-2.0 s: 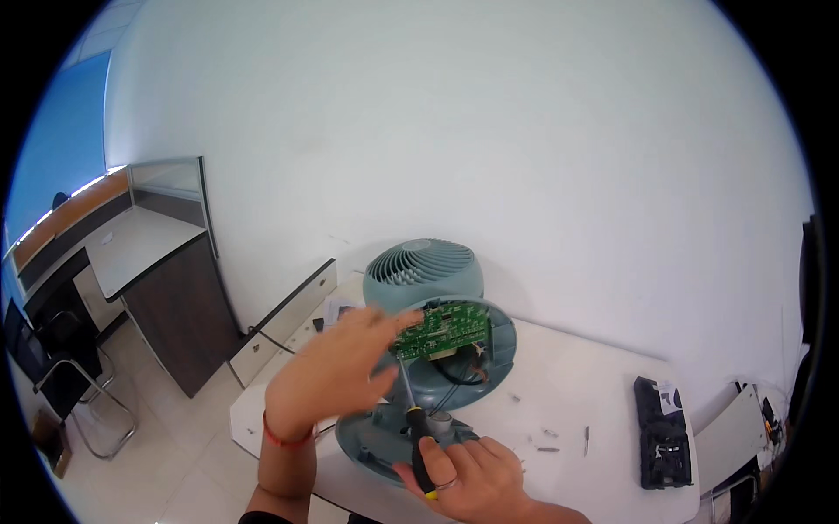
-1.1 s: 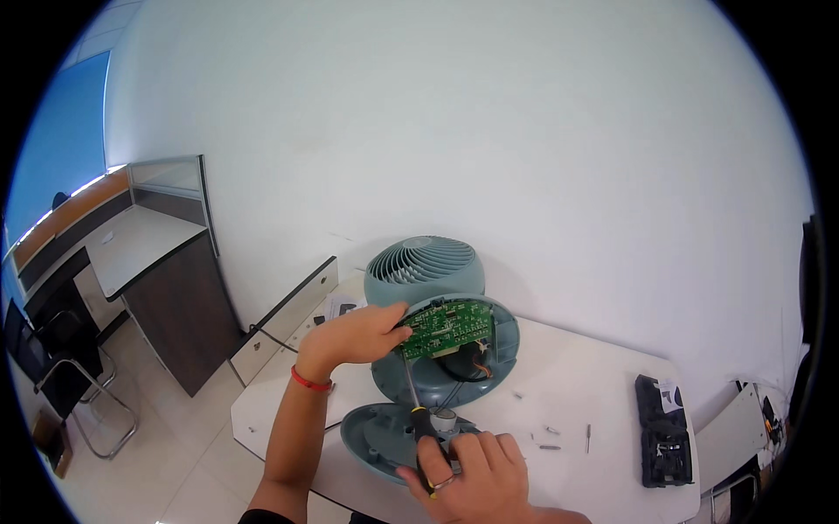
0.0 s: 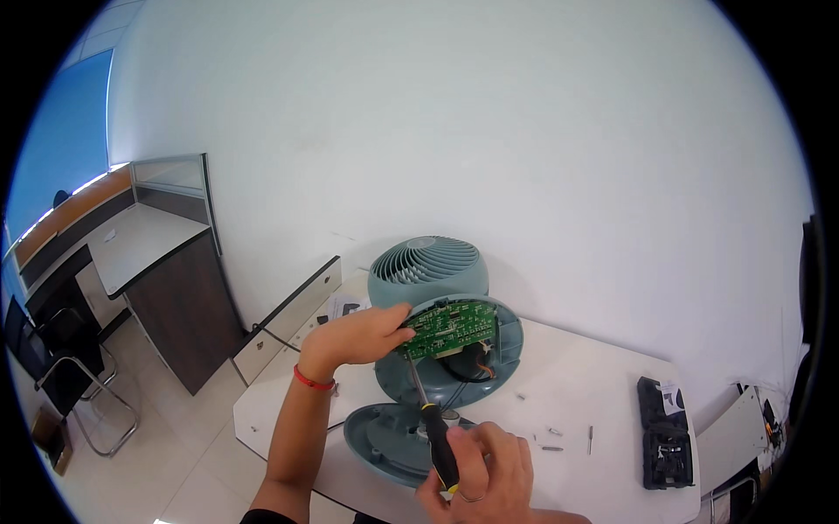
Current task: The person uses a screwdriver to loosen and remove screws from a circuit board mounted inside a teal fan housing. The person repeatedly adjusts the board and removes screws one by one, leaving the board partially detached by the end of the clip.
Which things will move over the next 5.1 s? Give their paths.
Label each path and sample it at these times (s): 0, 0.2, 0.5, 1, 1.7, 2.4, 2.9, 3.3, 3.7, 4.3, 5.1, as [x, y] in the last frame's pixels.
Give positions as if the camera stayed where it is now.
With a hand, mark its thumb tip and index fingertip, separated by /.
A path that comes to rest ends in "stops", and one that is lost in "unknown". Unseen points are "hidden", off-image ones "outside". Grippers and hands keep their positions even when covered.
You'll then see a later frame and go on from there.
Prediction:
black and yellow screwdriver: [430, 411] [432, 411] [434, 405] [436, 407] [435, 406] [433, 408] [440, 405] [440, 408] [437, 408] [445, 405] [573, 398]
left hand: [411, 333]/[400, 324] [412, 333]/[398, 326] [412, 333]/[398, 326] [413, 333]/[399, 326] [410, 332]/[395, 326] [411, 332]/[397, 325] [412, 332]/[398, 324] [410, 332]/[397, 324] [410, 333]/[396, 325] [404, 327]/[404, 317] [452, 367]/[459, 346]
right hand: [435, 463]/[457, 427] [435, 466]/[452, 431] [437, 459]/[458, 434] [444, 458]/[467, 425] [438, 450]/[475, 406] [425, 454]/[463, 411] [451, 454]/[469, 425] [440, 449]/[469, 412] [437, 444]/[468, 409] [462, 455]/[461, 427] [608, 434]/[631, 404]

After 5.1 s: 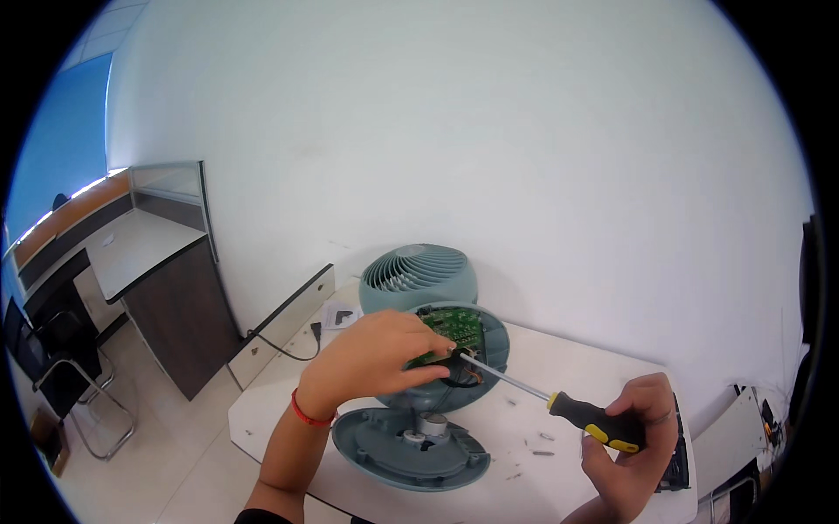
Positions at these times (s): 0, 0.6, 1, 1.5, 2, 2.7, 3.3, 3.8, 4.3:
black and yellow screwdriver: [557, 402] [747, 335] [634, 340] [509, 332] [490, 322] [489, 318] [498, 328] [505, 351] [517, 417]
green circuit board: [446, 329] [446, 329] [446, 329] [432, 332] [423, 335] [428, 336] [428, 344] [416, 347] [422, 353]
left hand: [439, 372]/[446, 351] [509, 506]/[505, 501] [504, 474]/[492, 473] [411, 427]/[417, 424] [375, 362]/[373, 351] [385, 348]/[383, 352] [383, 358]/[381, 358] [377, 365]/[375, 365] [334, 313]/[336, 301]
right hand: [593, 437]/[615, 408] [729, 395]/[746, 368] [591, 343]/[603, 325] [486, 338]/[484, 328] [471, 329]/[471, 317] [471, 322]/[478, 319] [474, 339]/[471, 328] [498, 364]/[498, 351] [520, 439]/[530, 418]

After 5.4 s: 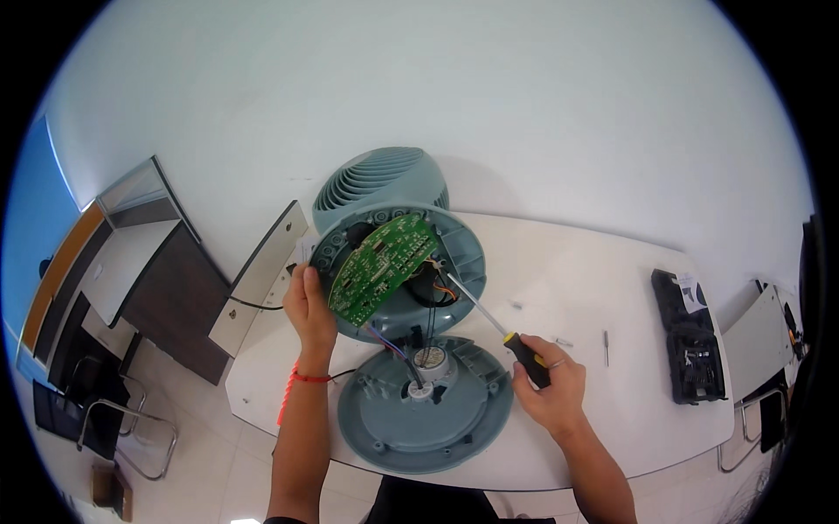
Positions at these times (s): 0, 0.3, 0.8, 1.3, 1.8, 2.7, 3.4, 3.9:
black and yellow screwdriver: [511, 341] [512, 337] [511, 337] [511, 338] [489, 338] [492, 343] [493, 339] [502, 334]
left hand: [308, 269]/[320, 265] [304, 273]/[318, 269] [304, 273]/[319, 269] [309, 274]/[322, 269] [313, 274]/[325, 269] [324, 271]/[331, 263] stops
right hand: [519, 364]/[526, 337] [519, 361]/[526, 337] [519, 361]/[526, 334] [520, 369]/[525, 337] [498, 385]/[509, 343] [497, 375]/[515, 351] [505, 374]/[538, 342] [513, 386]/[545, 345]

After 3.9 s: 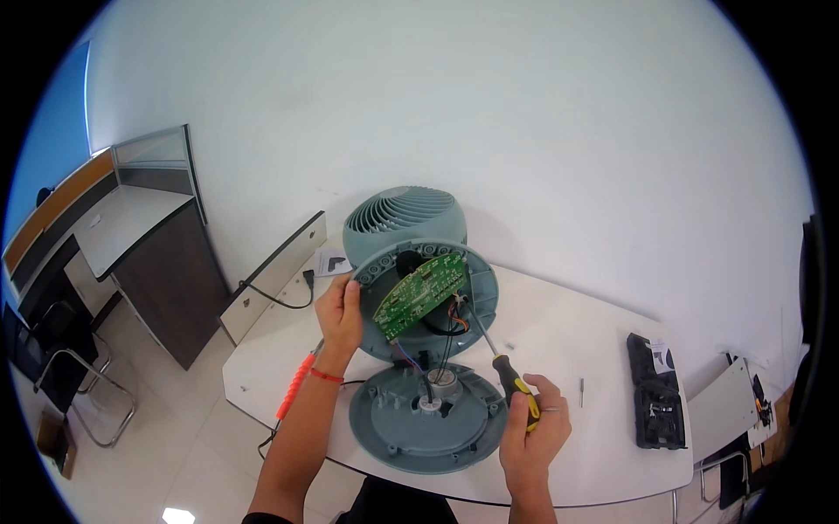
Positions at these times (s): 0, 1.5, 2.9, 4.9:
black and yellow screwdriver: [501, 362] [507, 367] [498, 366] [517, 373]
right hand: [503, 408]/[536, 374] [520, 398]/[535, 382] [511, 398]/[525, 381] [526, 414]/[536, 392]

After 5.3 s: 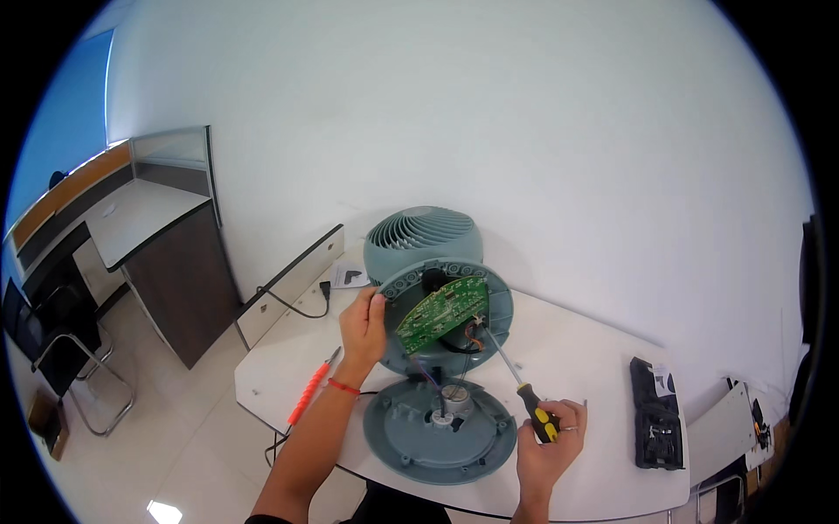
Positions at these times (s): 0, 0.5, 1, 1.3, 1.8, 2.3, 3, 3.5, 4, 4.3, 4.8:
right hand: [531, 426]/[544, 409] [524, 425]/[540, 409] [524, 426]/[541, 409] [524, 426]/[542, 409] [524, 426]/[541, 413] [520, 427]/[535, 411] [536, 408]/[550, 394] [534, 416]/[551, 396] [533, 407]/[542, 396] [517, 420]/[539, 399] [515, 424]/[534, 407]

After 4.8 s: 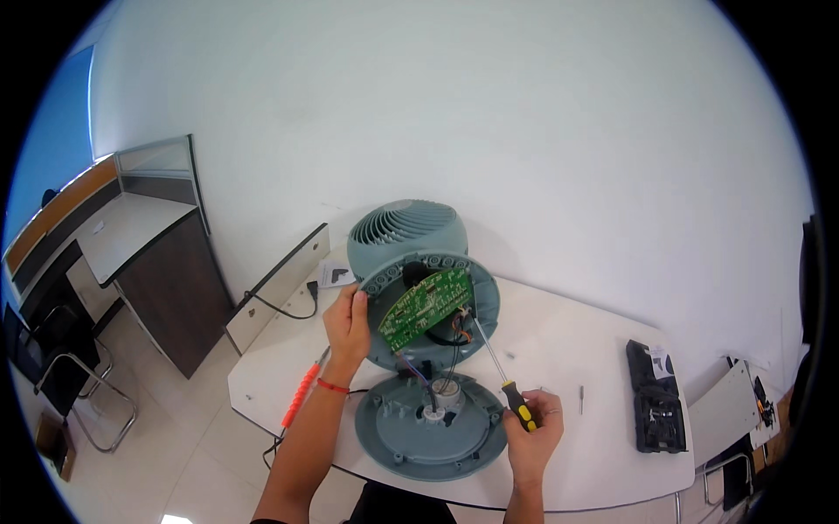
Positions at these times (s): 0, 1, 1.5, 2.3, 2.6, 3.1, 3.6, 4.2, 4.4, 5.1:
black and yellow screwdriver: [509, 386] [482, 335] [487, 355] [489, 352] [492, 354] [484, 350] [491, 349] [492, 348] [491, 352] [488, 358]
green circuit board: [425, 309] [427, 309] [428, 312] [429, 317] [427, 316] [433, 311] [446, 314] stops
left hand: [359, 292]/[364, 288] [365, 292]/[369, 288] [368, 294]/[370, 288] [367, 293]/[371, 288] [367, 293]/[371, 289] [383, 300]/[376, 286] [322, 283]/[365, 273] [298, 285]/[329, 267] [295, 285]/[326, 264] [302, 286]/[327, 271]
right hand: [507, 414]/[525, 396] [477, 325]/[479, 313] [486, 329]/[484, 328] [476, 350]/[483, 339] [480, 346]/[485, 340] [483, 343]/[485, 335] [489, 349]/[491, 336] [491, 346]/[491, 335] [490, 351]/[489, 337] [490, 353]/[489, 339]

